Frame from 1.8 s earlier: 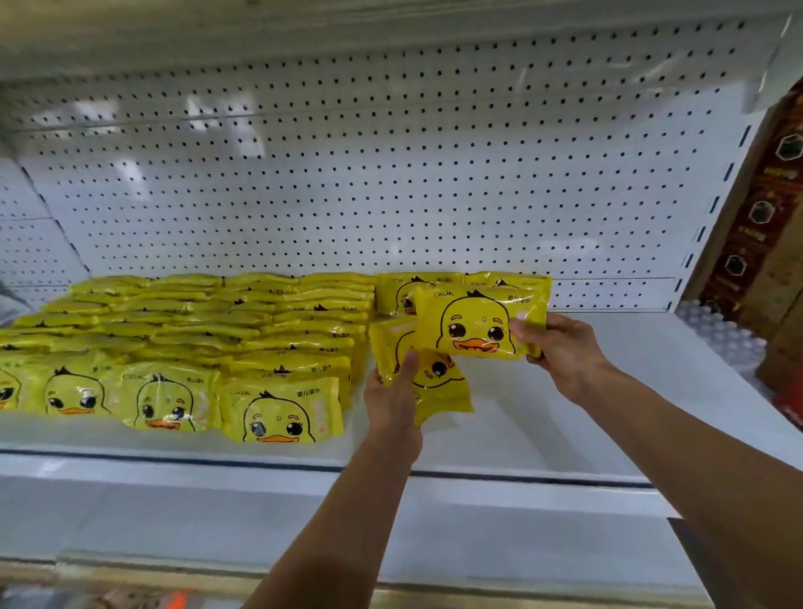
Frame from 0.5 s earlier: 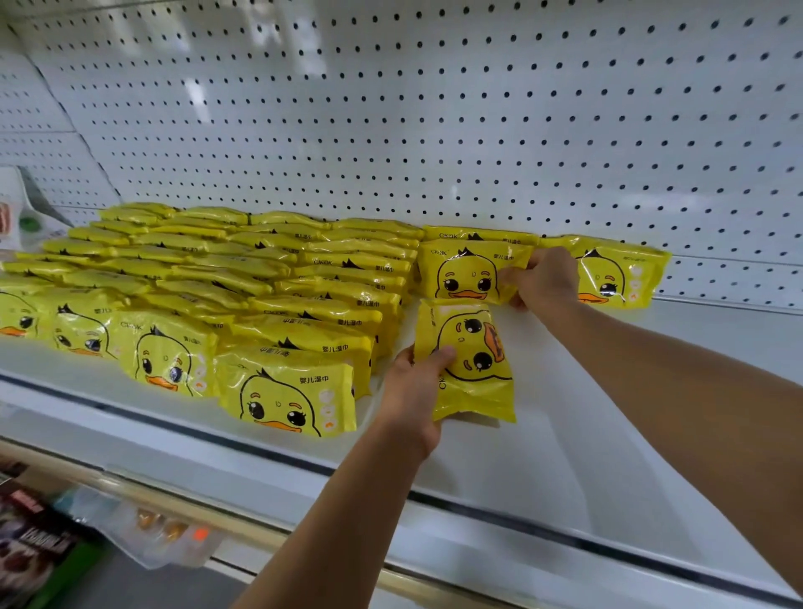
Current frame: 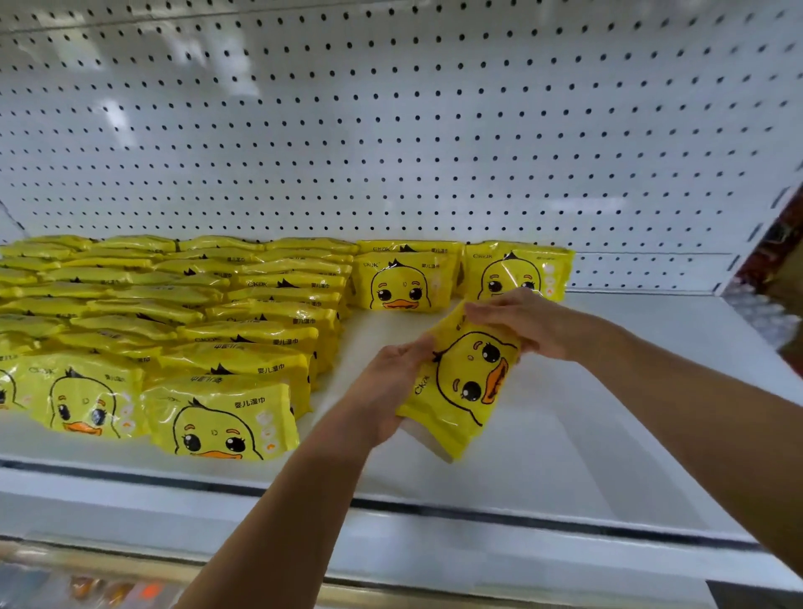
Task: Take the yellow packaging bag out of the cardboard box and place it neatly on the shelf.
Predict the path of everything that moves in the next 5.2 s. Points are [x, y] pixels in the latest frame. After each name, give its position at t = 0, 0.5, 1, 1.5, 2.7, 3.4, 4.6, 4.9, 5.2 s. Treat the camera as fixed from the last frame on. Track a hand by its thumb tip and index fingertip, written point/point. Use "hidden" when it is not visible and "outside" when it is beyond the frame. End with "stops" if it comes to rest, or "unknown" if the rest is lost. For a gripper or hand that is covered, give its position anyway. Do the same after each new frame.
yellow duck wipes pack: [462, 377] [511, 334] [516, 287] [523, 288] stops
left hand: [433, 334]/[453, 351] [478, 296]/[472, 301] [441, 280]/[429, 276] [447, 301]/[440, 291] outside outside outside outside outside
right hand: [462, 309]/[461, 322] [561, 309]/[558, 321] [561, 279]/[557, 291] [568, 283]/[579, 282] outside outside outside outside outside

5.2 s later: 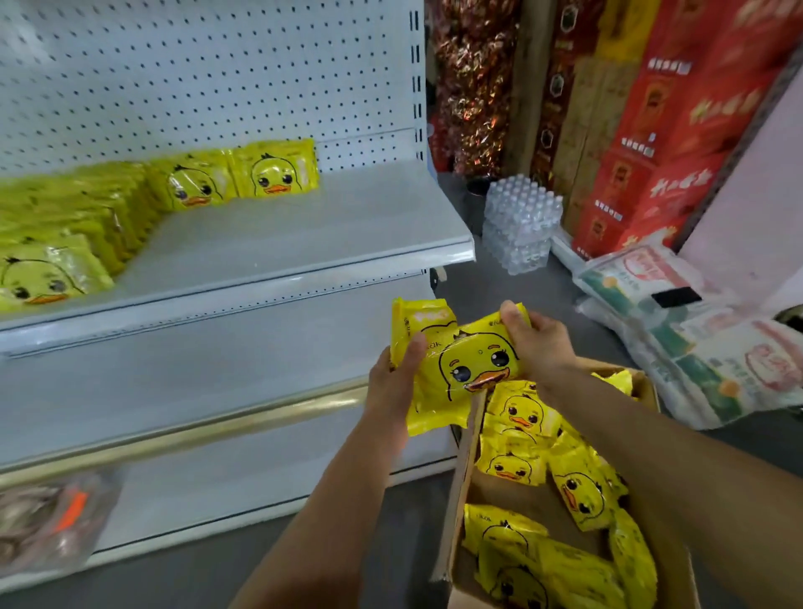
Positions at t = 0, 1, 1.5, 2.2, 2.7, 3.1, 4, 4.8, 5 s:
yellow duck wipes pack: [477, 360] [179, 294] [202, 238] [175, 190] stops
yellow duck wipes pack: [424, 358] [103, 308] [54, 266] [56, 161] [62, 158] [103, 150] [274, 179] stops
left hand: [430, 334]/[422, 344] [108, 291]/[126, 291] [40, 239]/[58, 250] [35, 144]/[53, 156] [43, 138]/[54, 147] [78, 121]/[103, 137] [260, 181]/[243, 172] [238, 155]/[231, 151] [216, 162]/[216, 164]
right hand: [502, 300]/[499, 331] [202, 289]/[205, 286] [221, 246]/[237, 229] [205, 202]/[225, 193] [206, 192]/[219, 183] [183, 132]/[195, 135] [298, 160]/[294, 160] [293, 165]/[312, 156] [278, 168]/[290, 161]

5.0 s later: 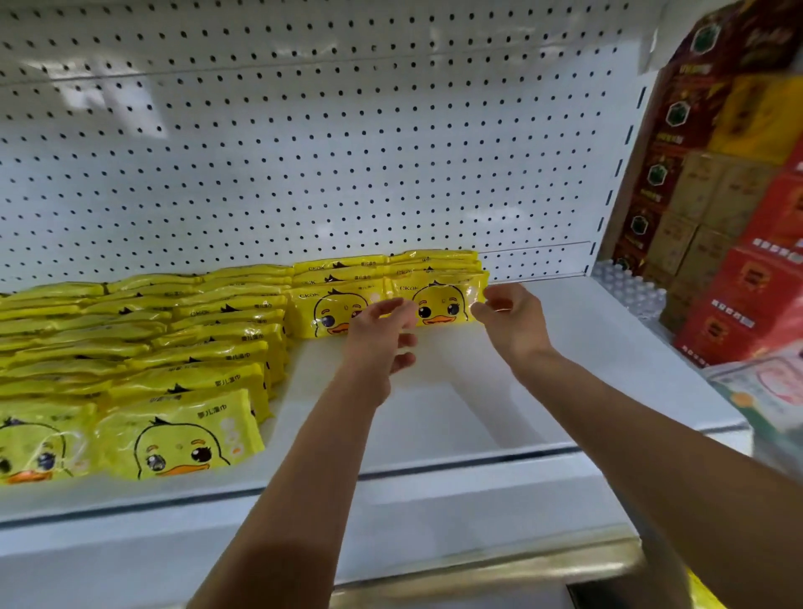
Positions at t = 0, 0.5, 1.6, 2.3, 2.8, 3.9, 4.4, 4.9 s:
yellow duck wipes pack: hidden hidden outside outside outside outside [426, 568] [387, 387]
yellow duck wipes pack: hidden hidden outside outside outside outside [310, 560] [233, 417]
left hand: [417, 302]/[412, 301] [488, 393]/[492, 396] outside outside outside outside [355, 526]/[330, 503] [221, 390]/[207, 388]
right hand: [474, 303]/[483, 291] [560, 410]/[552, 399] outside outside outside outside [454, 594]/[448, 550] [413, 406]/[413, 376]

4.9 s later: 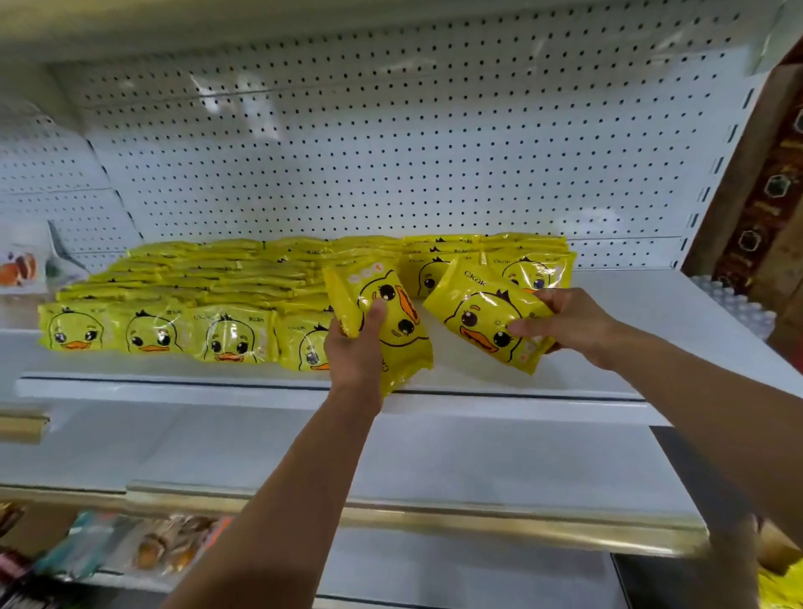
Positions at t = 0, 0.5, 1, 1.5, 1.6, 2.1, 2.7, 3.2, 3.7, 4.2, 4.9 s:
yellow duck wipes pack: [492, 316] [455, 290] [444, 279] [438, 277] stops
yellow duck wipes pack: [383, 320] [365, 250] [379, 246] [451, 288] [470, 302] [538, 301] [531, 287] stops
left hand: [379, 299]/[362, 302] [363, 223]/[348, 239] [372, 224]/[374, 232] [443, 248]/[452, 260] [468, 263]/[475, 273] [526, 298]/[507, 284] [514, 274]/[497, 253] [520, 293]/[516, 292] [678, 468]/[678, 477] outside outside
right hand: [510, 334]/[510, 314] [466, 299]/[473, 285] [451, 280]/[465, 257] [458, 222]/[452, 240] [475, 251]/[479, 257] [577, 277]/[581, 282] [570, 273]/[567, 269] [593, 301]/[592, 290] [731, 498]/[721, 494] outside outside

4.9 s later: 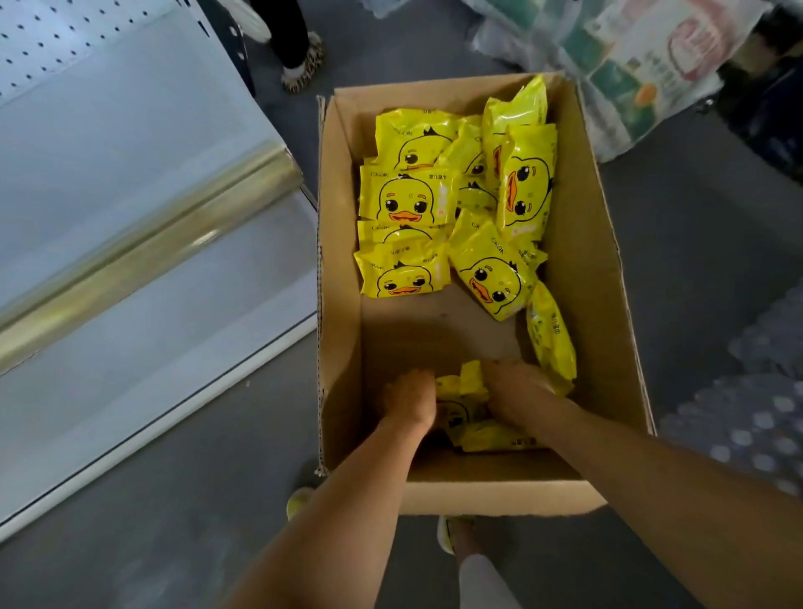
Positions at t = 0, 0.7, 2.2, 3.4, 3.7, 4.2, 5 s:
yellow duck wipes pack: [487, 387] [422, 295] hidden outside hidden hidden hidden
yellow duck wipes pack: [449, 404] [336, 310] hidden hidden hidden hidden outside
left hand: [427, 392]/[430, 388] [327, 267]/[344, 276] unknown
right hand: [492, 390]/[488, 363] [415, 236]/[419, 216] unknown

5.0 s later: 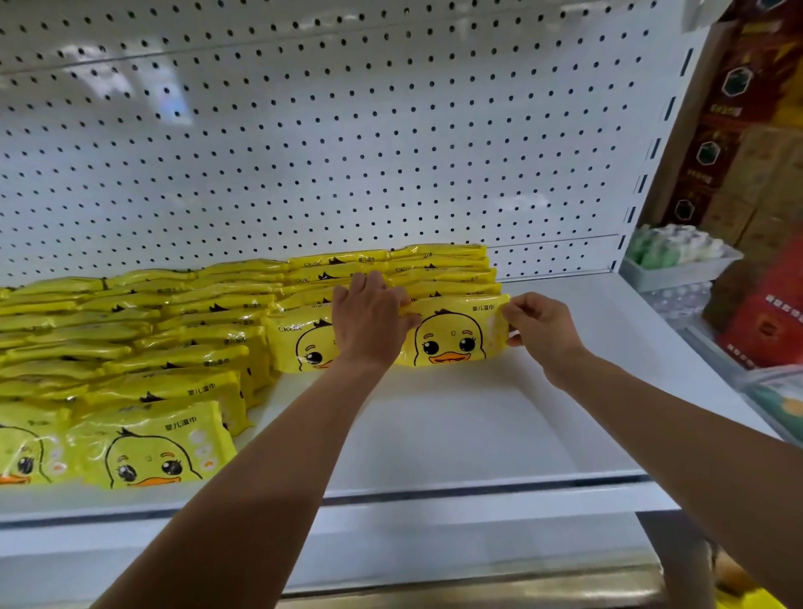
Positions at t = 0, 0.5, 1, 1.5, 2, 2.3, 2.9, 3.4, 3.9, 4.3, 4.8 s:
yellow duck wipes pack: hidden hidden outside outside outside outside outside outside outside outside [362, 465]
yellow duck wipes pack: hidden hidden outside outside outside outside outside outside outside outside [246, 567]
left hand: [419, 311]/[405, 293] [416, 338]/[408, 322] [548, 573]/[551, 573] outside outside outside outside outside outside outside/[405, 604] [246, 559]/[235, 509]
right hand: [508, 310]/[501, 313] [513, 341]/[515, 320] [625, 572]/[603, 553] outside outside outside outside outside outside outside [357, 503]/[387, 440]

